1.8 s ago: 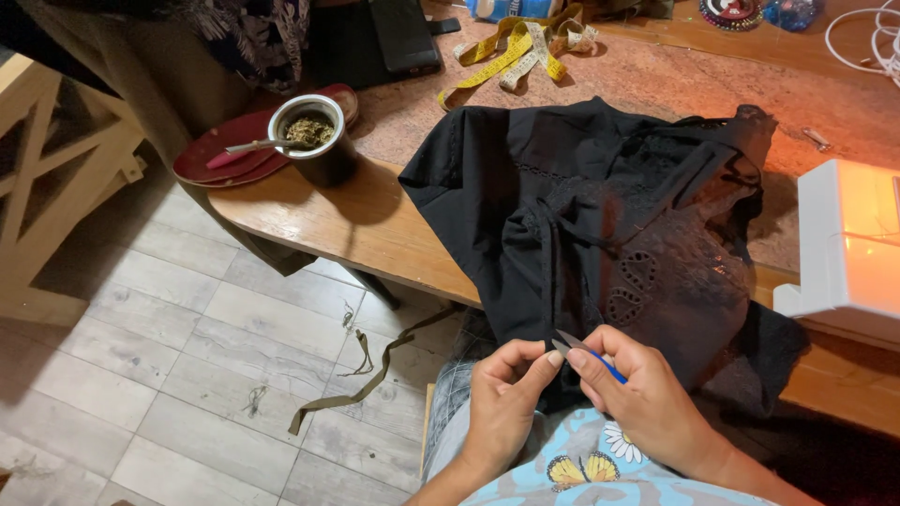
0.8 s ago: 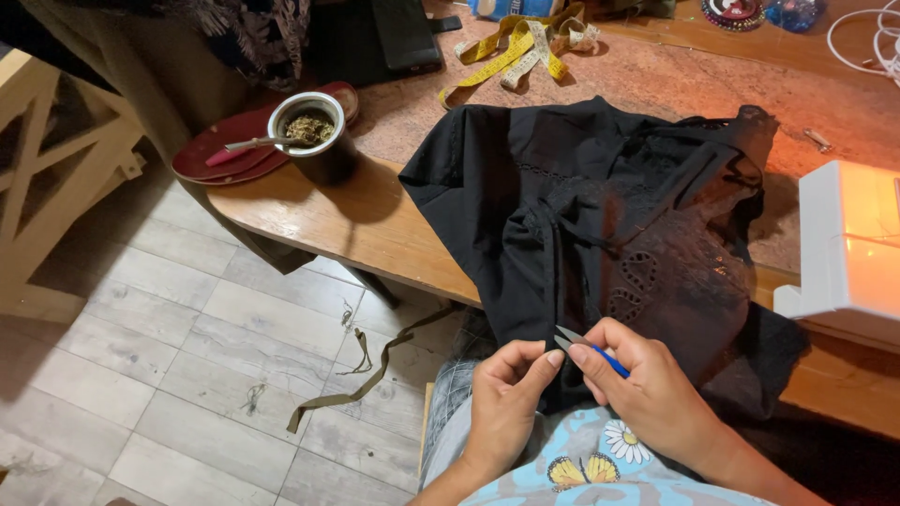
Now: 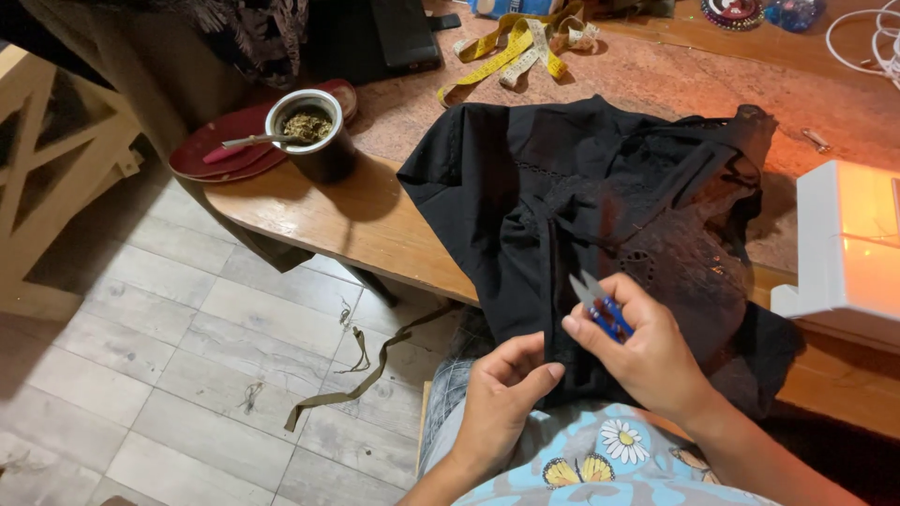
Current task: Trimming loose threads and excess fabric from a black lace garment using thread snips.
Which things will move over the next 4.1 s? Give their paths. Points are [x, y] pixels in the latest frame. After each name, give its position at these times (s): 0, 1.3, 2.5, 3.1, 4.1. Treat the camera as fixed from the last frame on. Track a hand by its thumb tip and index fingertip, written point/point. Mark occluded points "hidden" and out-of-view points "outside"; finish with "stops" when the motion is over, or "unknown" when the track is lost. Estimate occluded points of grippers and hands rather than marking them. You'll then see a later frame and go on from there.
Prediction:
blue thread snips: [600, 306] [578, 337] stops
left hand: [561, 367]/[559, 339] [534, 342]/[539, 333] [532, 341]/[539, 330] [533, 335]/[542, 337] [535, 333]/[546, 334]
right hand: [570, 322]/[584, 316] [573, 346]/[565, 335] [573, 352]/[569, 353] stops

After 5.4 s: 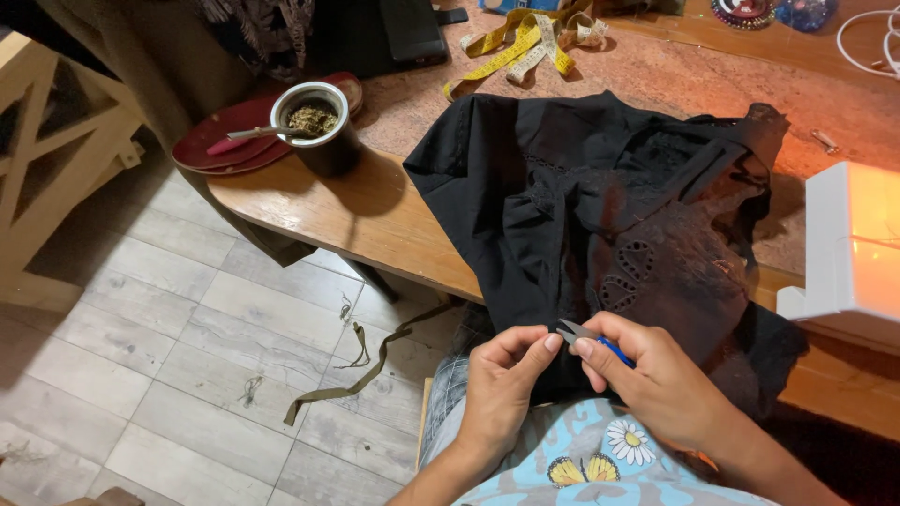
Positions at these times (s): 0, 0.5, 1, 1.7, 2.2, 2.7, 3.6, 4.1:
blue thread snips: [596, 342] [598, 339] [599, 340] [597, 337] [598, 336] [597, 333] [621, 287] [607, 300]
left hand: [556, 341]/[553, 335] [560, 345]/[557, 339] [556, 337]/[554, 327] [556, 337]/[555, 322] [557, 337]/[556, 324] [562, 342]/[560, 332] [563, 349]/[560, 335] [540, 325]/[552, 321]
right hand: [576, 341]/[591, 376] [577, 337]/[586, 369] [582, 340]/[592, 370] [583, 340]/[589, 363] [579, 339]/[594, 367] [580, 336]/[576, 354] [621, 295]/[608, 315] [571, 317]/[585, 306]

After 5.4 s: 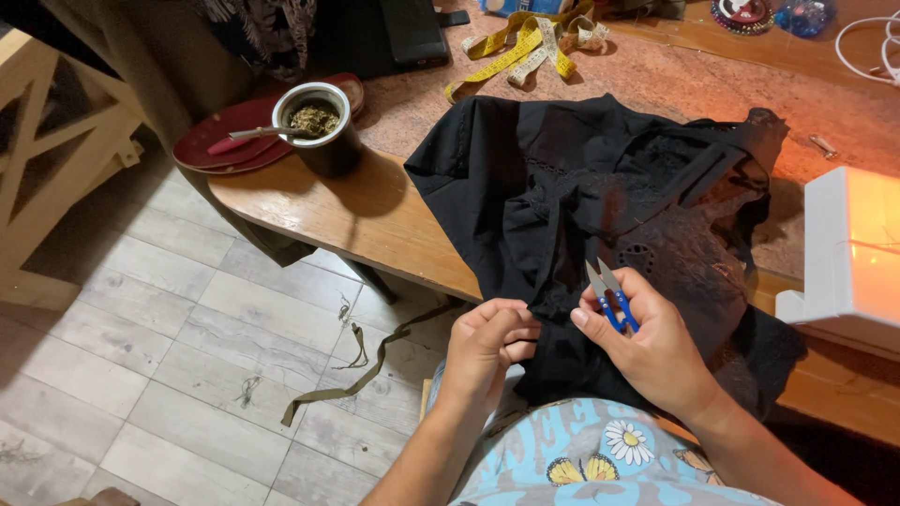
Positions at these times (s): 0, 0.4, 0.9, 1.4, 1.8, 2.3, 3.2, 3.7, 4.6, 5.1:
blue thread snips: [610, 295] [600, 312] [600, 311] [605, 305] [604, 310] [598, 289] [609, 278] [603, 267] [635, 261] [636, 261]
left hand: [526, 312]/[526, 309] [543, 305]/[537, 293] [520, 299]/[529, 296] [518, 292]/[520, 293] [530, 300]/[530, 281] [526, 281]/[528, 282] [538, 287]/[527, 270] [512, 269]/[514, 268] [476, 262]/[480, 264] [478, 264]/[491, 254]
right hand: [576, 311]/[588, 305] [566, 332]/[578, 323] [567, 331]/[579, 322] [572, 327]/[584, 316] [571, 331]/[584, 322] [548, 325]/[578, 291] [572, 309]/[583, 278] [572, 283]/[573, 265] [605, 280]/[607, 265] [605, 282]/[607, 265]

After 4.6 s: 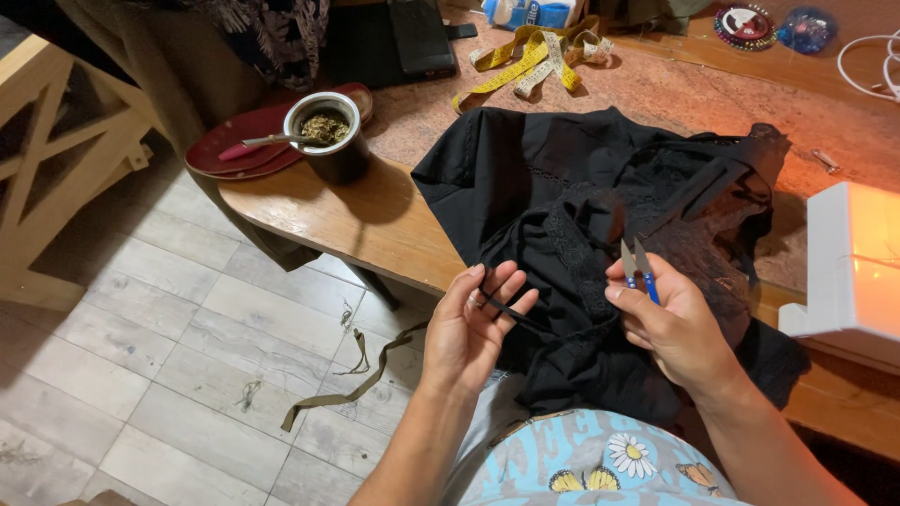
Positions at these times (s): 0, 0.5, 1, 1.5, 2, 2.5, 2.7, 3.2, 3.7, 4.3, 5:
blue thread snips: [640, 273] [641, 273] [639, 273] [678, 279] [623, 285] [690, 271] [701, 274] [577, 255] [566, 244] [567, 242] [589, 259]
left hand: [482, 271]/[486, 273] [485, 273]/[498, 263] [484, 276]/[499, 259] [562, 264]/[519, 245] [472, 274]/[453, 265] [468, 319]/[469, 271] [482, 326]/[503, 286] [532, 319]/[515, 280] [550, 328]/[540, 298] [546, 331]/[546, 310] [546, 298]/[538, 306]
right hand: [609, 291]/[612, 276] [610, 293]/[612, 276] [607, 293]/[610, 277] [627, 283]/[632, 278] [570, 301]/[587, 287] [651, 282]/[644, 275] [659, 274]/[660, 277] [551, 287]/[552, 298] [531, 270]/[551, 288] [533, 270]/[547, 284] [563, 287]/[575, 298]

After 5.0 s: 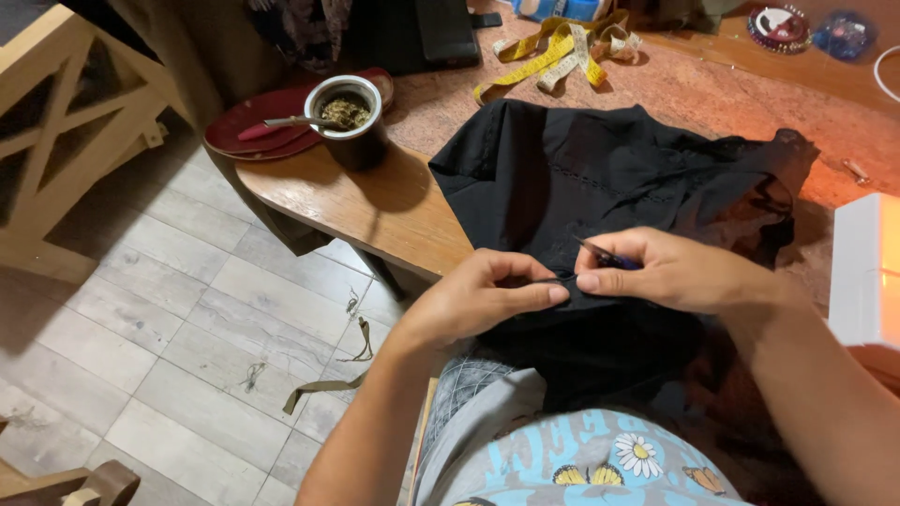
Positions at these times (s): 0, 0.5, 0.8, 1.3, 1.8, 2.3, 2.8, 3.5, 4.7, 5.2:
blue thread snips: [609, 257] [614, 258] [616, 254] [612, 262] [608, 264] [606, 265] [607, 268] [610, 271] [643, 296] [651, 426]
left hand: [563, 293]/[554, 301] [560, 288]/[547, 292] [559, 289]/[547, 290] [559, 293]/[555, 298] [554, 295]/[557, 299] [553, 295]/[556, 299] [553, 296]/[556, 299] [557, 300]/[551, 315] [553, 321]/[560, 319] [545, 384]/[547, 384]
right hand: [581, 284]/[592, 295] [579, 279]/[586, 287] [582, 276]/[581, 281] [586, 306]/[575, 282] [581, 306]/[571, 289] [579, 302]/[571, 289] [575, 301]/[572, 291] [576, 314]/[576, 291] [580, 327]/[584, 311] [602, 392]/[597, 369]

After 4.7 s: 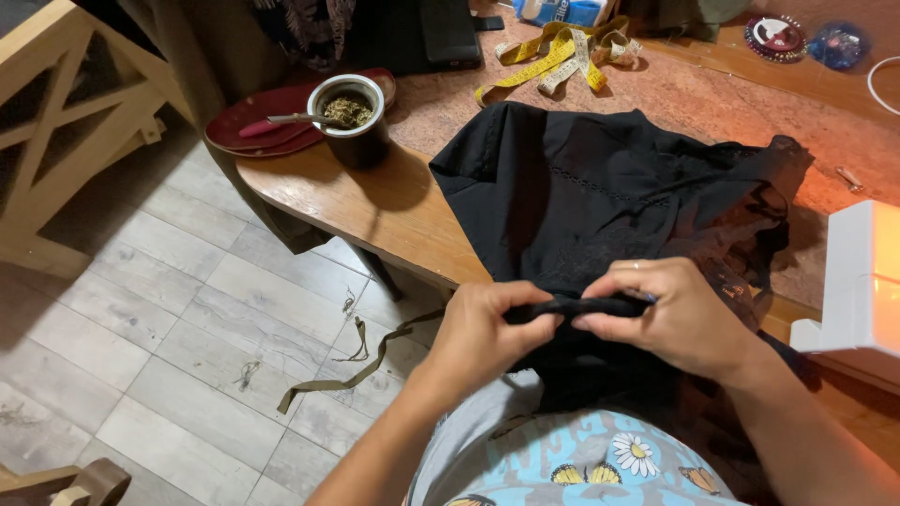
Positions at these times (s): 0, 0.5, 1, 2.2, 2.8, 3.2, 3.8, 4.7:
blue thread snips: [641, 297] [648, 425] [633, 439] [555, 289] [572, 252] [611, 195] [569, 260] [577, 334]
left hand: [551, 321]/[558, 318] [543, 382]/[545, 383] [478, 381]/[474, 383] [522, 364]/[521, 329] [514, 342]/[518, 347] [508, 330]/[516, 328] [524, 337]/[530, 334] [493, 310]/[509, 317]
right hand: [578, 327]/[582, 311] [600, 391]/[595, 368] [596, 395]/[588, 380] [536, 310]/[509, 288] [573, 266]/[556, 244] [575, 220]/[585, 192] [551, 265]/[547, 249] [554, 332]/[538, 320]

